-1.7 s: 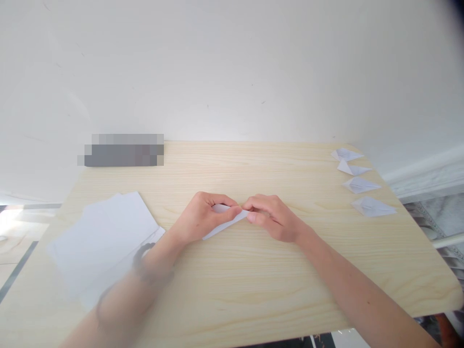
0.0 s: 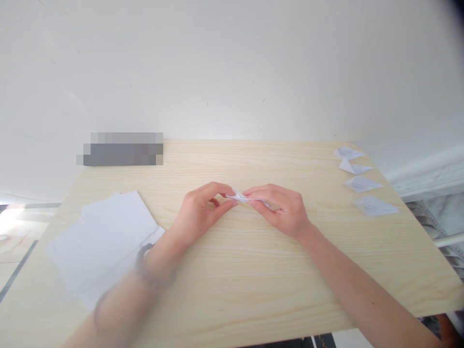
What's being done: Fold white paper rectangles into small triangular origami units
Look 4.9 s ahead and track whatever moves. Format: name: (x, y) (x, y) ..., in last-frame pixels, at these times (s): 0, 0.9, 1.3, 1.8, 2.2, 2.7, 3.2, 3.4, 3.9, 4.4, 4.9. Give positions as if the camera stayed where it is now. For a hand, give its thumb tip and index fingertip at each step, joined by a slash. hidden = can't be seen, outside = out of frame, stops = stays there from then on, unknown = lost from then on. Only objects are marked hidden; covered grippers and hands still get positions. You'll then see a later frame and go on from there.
left hand: (236, 203)/(236, 196) (231, 201)/(240, 194) (232, 200)/(234, 195) (234, 203)/(238, 197) (231, 201)/(237, 199) (234, 202)/(235, 203) (235, 202)/(232, 190) (234, 200)/(234, 201) (234, 199)/(234, 203) (235, 202)/(237, 204) (233, 201)/(235, 208)
right hand: (254, 203)/(247, 202) (255, 201)/(247, 198) (254, 202)/(246, 199) (252, 203)/(245, 200) (250, 205)/(243, 202) (251, 204)/(244, 201) (250, 200)/(248, 198) (249, 201)/(246, 198) (250, 197)/(248, 192) (249, 201)/(245, 195) (247, 203)/(242, 196)

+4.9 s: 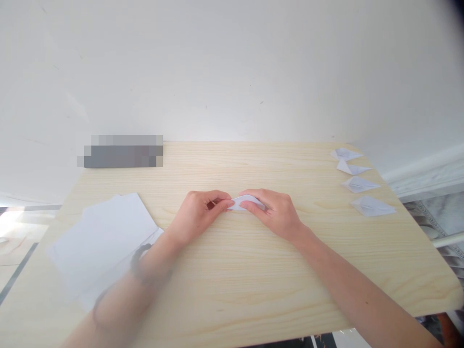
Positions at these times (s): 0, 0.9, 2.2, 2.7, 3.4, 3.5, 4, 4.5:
folded white paper: (243, 202) (239, 191) (239, 191) (239, 192) (239, 195) (238, 195) (237, 194) (246, 196)
left hand: (232, 202)/(233, 209) (230, 199)/(230, 204) (230, 200)/(226, 216) (231, 203)/(224, 208) (236, 210)/(234, 186) (235, 209)/(234, 186) (235, 207)/(233, 188) (239, 211)/(238, 187)
right hand: (246, 204)/(241, 197) (255, 190)/(247, 193) (255, 191)/(252, 208) (256, 190)/(248, 197) (246, 209)/(243, 203) (246, 208)/(243, 209) (247, 207)/(242, 209) (251, 200)/(249, 197)

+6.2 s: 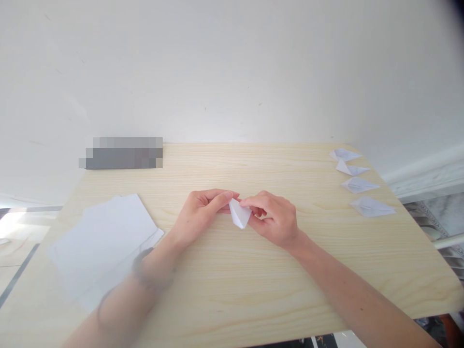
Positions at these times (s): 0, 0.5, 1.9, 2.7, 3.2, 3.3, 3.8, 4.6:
folded white paper: (240, 214) (237, 212) (237, 213) (237, 201) (235, 203) (237, 201) (234, 213) (236, 206)
left hand: (232, 195)/(238, 199) (234, 197)/(246, 202) (234, 198)/(236, 214) (238, 205)/(242, 203) (238, 207)/(239, 212) (234, 201)/(240, 211) (233, 198)/(237, 203) (236, 213)/(235, 200)
right hand: (246, 210)/(242, 209) (249, 209)/(241, 210) (247, 203)/(262, 216) (249, 196)/(259, 211) (249, 199)/(263, 213) (249, 198)/(262, 212) (246, 207)/(263, 219) (247, 202)/(246, 196)

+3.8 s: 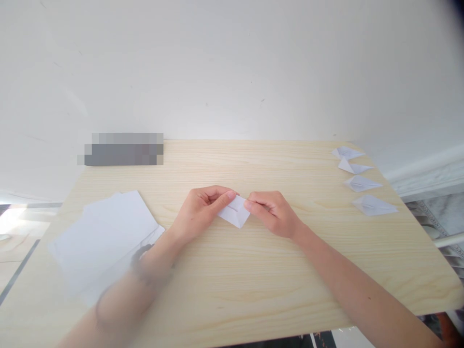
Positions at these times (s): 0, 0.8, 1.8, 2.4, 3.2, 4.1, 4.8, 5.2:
folded white paper: (236, 211) (237, 203) (236, 200) (235, 200) (236, 194) stops
left hand: (235, 196)/(238, 200) (237, 210)/(236, 197) (233, 207)/(227, 201) (232, 205)/(222, 202) (230, 202)/(224, 192) (233, 204)/(229, 200) (236, 208)/(233, 194) (236, 208)/(232, 198)
right hand: (247, 204)/(265, 217) (248, 199)/(247, 193) (251, 201)/(243, 195) (250, 200)/(246, 200) (253, 200)/(246, 196) (251, 199)/(247, 202) (253, 199)/(245, 192) (250, 199)/(242, 197)

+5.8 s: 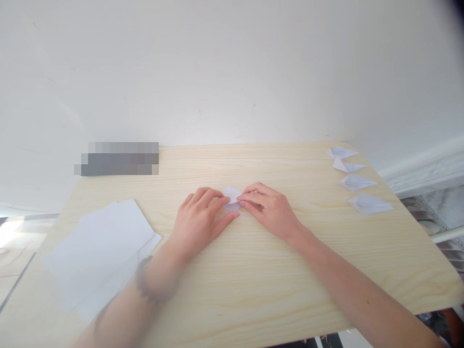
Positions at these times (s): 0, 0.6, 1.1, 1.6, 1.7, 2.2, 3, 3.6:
folded white paper: (231, 200) (235, 204) (236, 206) (235, 205) (235, 205) (233, 206) (232, 209) (232, 211)
left hand: (232, 212)/(230, 203) (224, 205)/(225, 205) (227, 205)/(227, 204) (225, 202)/(224, 200) (225, 202)/(225, 196) (227, 202)/(227, 196) (229, 205)/(233, 209) (232, 208)/(235, 204)
right hand: (246, 202)/(238, 202) (245, 199)/(243, 204) (246, 197)/(244, 199) (244, 196)/(244, 195) (244, 196)/(243, 193) (240, 202)/(241, 196) (242, 204)/(255, 216) (242, 205)/(259, 216)

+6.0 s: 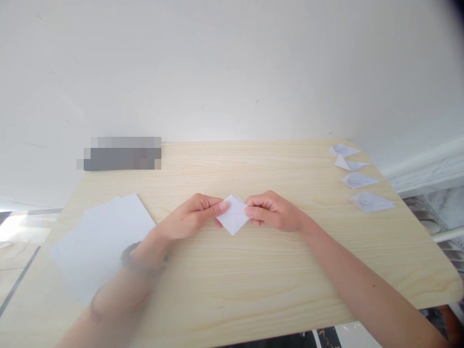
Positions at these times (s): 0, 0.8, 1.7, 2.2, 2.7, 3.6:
folded white paper: (233, 214) (237, 196) (233, 198) (233, 204) stops
right hand: (245, 212)/(258, 224) (250, 196)/(243, 192) (245, 199)/(239, 189) (246, 198)/(242, 202) (254, 204)/(242, 208) (244, 209)/(247, 206)

